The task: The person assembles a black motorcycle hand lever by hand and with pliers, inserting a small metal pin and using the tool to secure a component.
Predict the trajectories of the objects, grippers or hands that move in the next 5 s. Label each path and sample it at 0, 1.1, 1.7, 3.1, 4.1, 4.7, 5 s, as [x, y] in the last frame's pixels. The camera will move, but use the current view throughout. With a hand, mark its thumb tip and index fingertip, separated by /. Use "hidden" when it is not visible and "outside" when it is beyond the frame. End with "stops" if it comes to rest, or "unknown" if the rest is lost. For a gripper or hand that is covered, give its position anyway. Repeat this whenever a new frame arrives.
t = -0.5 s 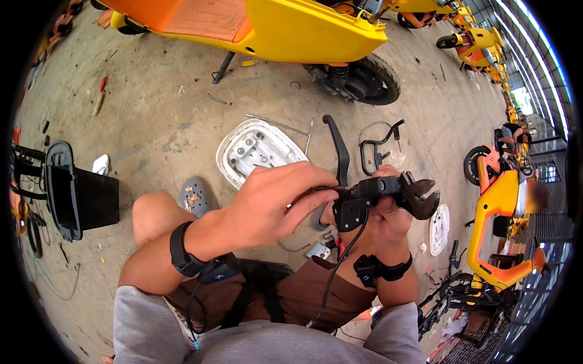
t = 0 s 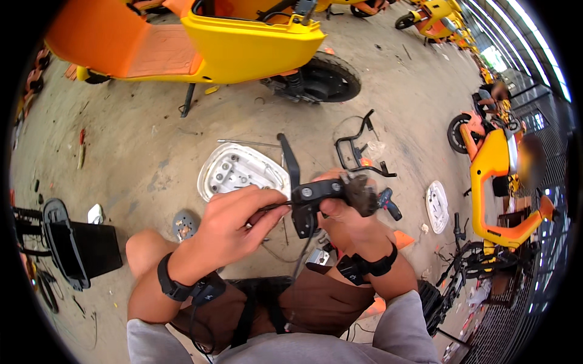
black brake lever assembly with cable: [304, 202] [277, 208] [277, 206] [290, 212] [289, 208] [275, 204] [233, 210]
adjustable wrench: [359, 195] [297, 204] [298, 198] [327, 189] [327, 189] [320, 186] [297, 212]
thin metal pin: [276, 206] hidden hidden hidden hidden [249, 215] [208, 219]
left hand: [283, 211]/[284, 200] [254, 216]/[269, 180] [264, 226]/[271, 173] [279, 239]/[292, 178] [282, 241]/[294, 179] [271, 245]/[275, 174] [241, 260]/[223, 175]
right hand: [316, 207]/[313, 185] [279, 219]/[279, 195] [279, 212]/[279, 196] [298, 204]/[295, 200] [299, 206]/[290, 193] [291, 204]/[283, 181] [287, 241]/[286, 184]

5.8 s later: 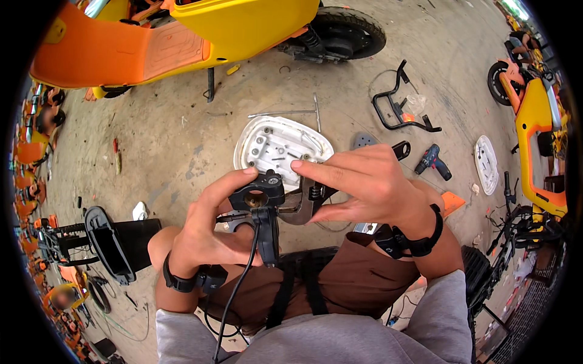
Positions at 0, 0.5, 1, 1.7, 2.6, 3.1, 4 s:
black brake lever assembly with cable: [262, 209] [263, 210] [269, 206] [269, 207] [267, 198] [268, 198] [273, 196]
adjustable wrench: [314, 193] [317, 193] [316, 191] [315, 194] [317, 191] [316, 193] [323, 185]
thin metal pin: [237, 217] [236, 216] [243, 213] [243, 214] [244, 207] [248, 204] [251, 201]
left hand: [268, 248]/[251, 172] [273, 256]/[244, 171] [270, 251]/[261, 172] [269, 254]/[261, 174] [273, 245]/[261, 161] [280, 244]/[267, 165] [285, 234]/[270, 153]
right hand: [318, 216]/[300, 162] [316, 218]/[300, 167] [321, 217]/[303, 168] [317, 229]/[300, 178] [318, 223]/[302, 180] [316, 220]/[302, 180] [314, 206]/[298, 156]

